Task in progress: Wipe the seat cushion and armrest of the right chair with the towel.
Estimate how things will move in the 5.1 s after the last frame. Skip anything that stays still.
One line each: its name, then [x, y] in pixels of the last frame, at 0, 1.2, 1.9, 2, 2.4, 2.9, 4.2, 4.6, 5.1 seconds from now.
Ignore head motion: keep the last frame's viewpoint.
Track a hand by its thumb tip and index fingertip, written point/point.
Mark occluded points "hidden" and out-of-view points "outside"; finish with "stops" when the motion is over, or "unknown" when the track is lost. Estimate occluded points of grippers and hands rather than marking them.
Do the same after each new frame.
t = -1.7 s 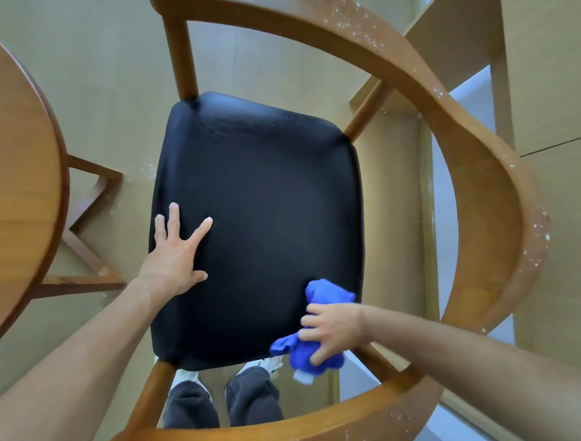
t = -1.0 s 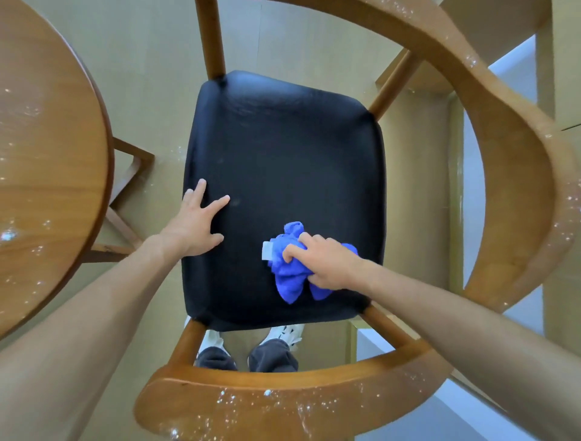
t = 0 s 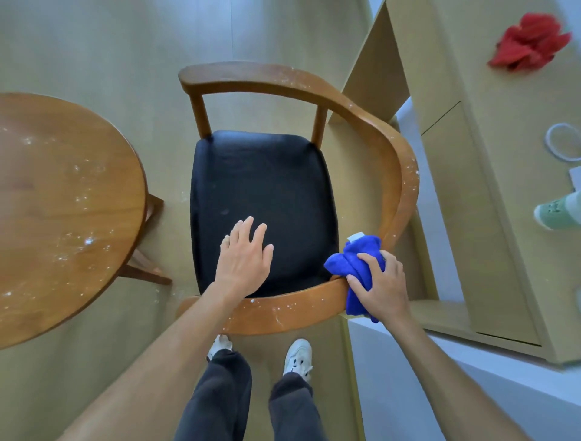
blue towel: [360, 273] [239, 316] [269, 312] [233, 314] [253, 315] [221, 314] [294, 306] [301, 313] [301, 318]
left hand: [268, 244]/[260, 221] [252, 318]/[250, 287] [286, 311]/[279, 285] [247, 313]/[242, 286] [274, 312]/[268, 287] [233, 308]/[225, 283] [258, 306]/[260, 291] [275, 292]/[281, 275] [279, 300]/[290, 278]
right hand: [350, 276]/[359, 262] [326, 272]/[321, 276] [327, 273]/[323, 279] [326, 274]/[322, 279] [325, 272]/[320, 276] [321, 274]/[318, 272] [287, 326]/[312, 288] [309, 321]/[316, 281] [329, 318]/[317, 281]

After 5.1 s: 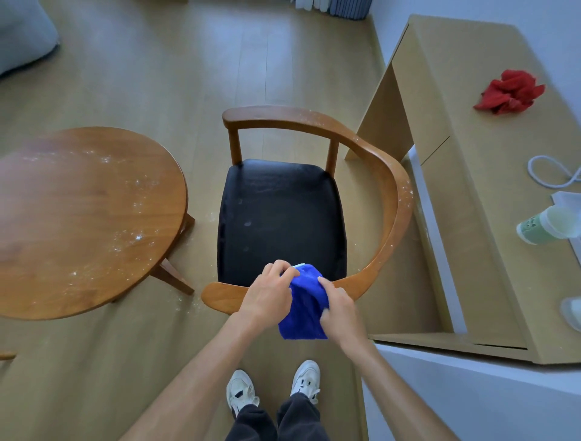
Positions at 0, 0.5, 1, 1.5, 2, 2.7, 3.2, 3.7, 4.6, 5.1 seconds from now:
blue towel: [304, 303] [329, 249] [303, 210] [305, 199] [311, 194] [305, 280] [300, 297] [354, 277] [391, 234] [403, 184]
left hand: [286, 284]/[296, 268] [291, 215]/[300, 209] [269, 145]/[279, 147] [262, 119]/[249, 103] [260, 197]/[282, 128] [283, 246]/[275, 237] [260, 263]/[260, 260] [272, 274]/[261, 282] [350, 271]/[336, 279] [351, 271]/[337, 278]
right hand: [328, 306]/[320, 274] [363, 217]/[355, 205] [359, 212]/[360, 166] [369, 151]/[394, 128] [368, 167]/[360, 150] [354, 279]/[343, 272] [302, 302]/[309, 275] [347, 274]/[351, 261] [376, 237]/[373, 224] [385, 191]/[416, 169]

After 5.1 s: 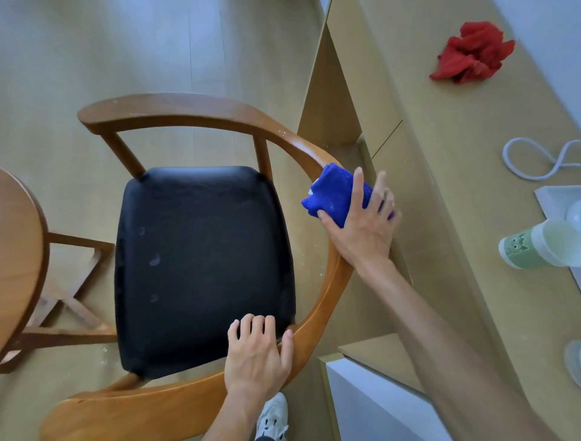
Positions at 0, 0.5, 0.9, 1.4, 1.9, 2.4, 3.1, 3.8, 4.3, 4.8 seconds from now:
blue towel: [345, 197] [341, 225] [332, 184] [308, 161] [234, 117] [215, 113] [131, 115] [230, 116] [107, 122] [206, 111]
left hand: [286, 332]/[269, 341] [271, 286]/[266, 281] [250, 201]/[245, 204] [232, 168]/[218, 148] [190, 139]/[176, 119] [245, 111]/[237, 101] [143, 105]/[140, 92] [243, 110]/[237, 106] [95, 94]/[96, 101] [214, 105]/[213, 100]
right hand: [322, 210]/[361, 174] [324, 212]/[359, 189] [305, 165]/[353, 138] [279, 165]/[309, 134] [205, 133]/[221, 93] [254, 139]/[272, 118] [265, 141]/[272, 131] [269, 146]/[273, 133] [267, 143]/[273, 131] [265, 144]/[276, 127]

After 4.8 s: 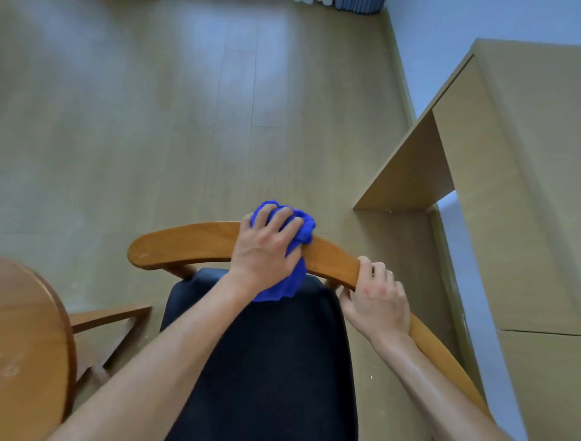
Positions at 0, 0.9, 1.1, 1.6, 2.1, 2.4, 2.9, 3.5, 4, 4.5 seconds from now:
blue towel: [280, 250] [282, 252] [183, 258] [316, 259] [146, 268] [223, 246] [306, 259] [306, 252] [234, 375] [257, 359]
left hand: [292, 247]/[290, 231] [298, 248]/[295, 229] [194, 229]/[189, 212] [341, 255]/[329, 247] [144, 236]/[137, 233] [244, 231]/[232, 227] [285, 232]/[286, 203] [180, 353]/[182, 336] [153, 376]/[157, 359] [148, 377]/[152, 361]
right hand: [348, 289]/[365, 269] [338, 289]/[367, 247] [336, 291]/[366, 249] [345, 294]/[366, 259] [344, 299]/[365, 261] [340, 298]/[362, 259] [321, 260]/[334, 228] [302, 284]/[294, 238] [241, 381]/[238, 344] [235, 364]/[245, 333]

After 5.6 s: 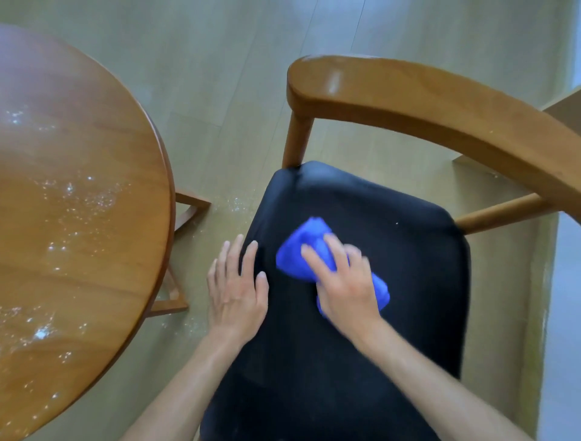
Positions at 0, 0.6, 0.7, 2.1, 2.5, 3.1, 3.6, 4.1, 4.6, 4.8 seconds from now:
blue towel: [329, 268] [368, 208] [339, 208] [435, 332] [346, 412] [287, 433] [300, 359] outside [348, 377] [387, 417]
left hand: [259, 274]/[253, 249] [309, 294]/[302, 259] [309, 294]/[301, 259] [311, 293]/[304, 256] [289, 296]/[305, 256] [265, 277]/[301, 255] [263, 262]/[288, 243] [304, 323]/[295, 253] [304, 326]/[295, 255] [326, 340]/[329, 266]
right hand: [336, 273]/[311, 251] [357, 209]/[353, 181] [338, 212]/[322, 188] [424, 329]/[433, 299] [357, 406]/[322, 410] [291, 439]/outside [302, 360]/[275, 340] outside [345, 397]/[328, 363] outside/[370, 405]

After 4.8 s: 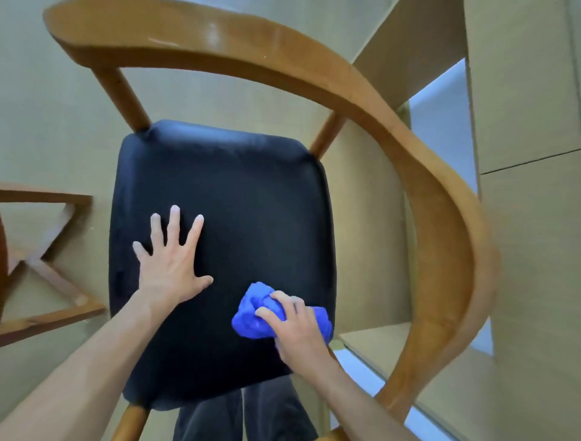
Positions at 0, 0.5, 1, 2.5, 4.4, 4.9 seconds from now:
blue towel: [280, 316] [322, 298] [319, 212] [115, 63] [378, 428] outside
left hand: [214, 277]/[197, 213] [248, 273]/[235, 209] [249, 269]/[235, 207] [212, 259]/[180, 205] [229, 287]/[203, 230] [214, 289]/[205, 230]
right hand: [288, 338]/[263, 312] [333, 286]/[347, 280] [320, 207]/[327, 186] [109, 67]/[86, 83] [370, 414]/[363, 401] outside/[223, 434]

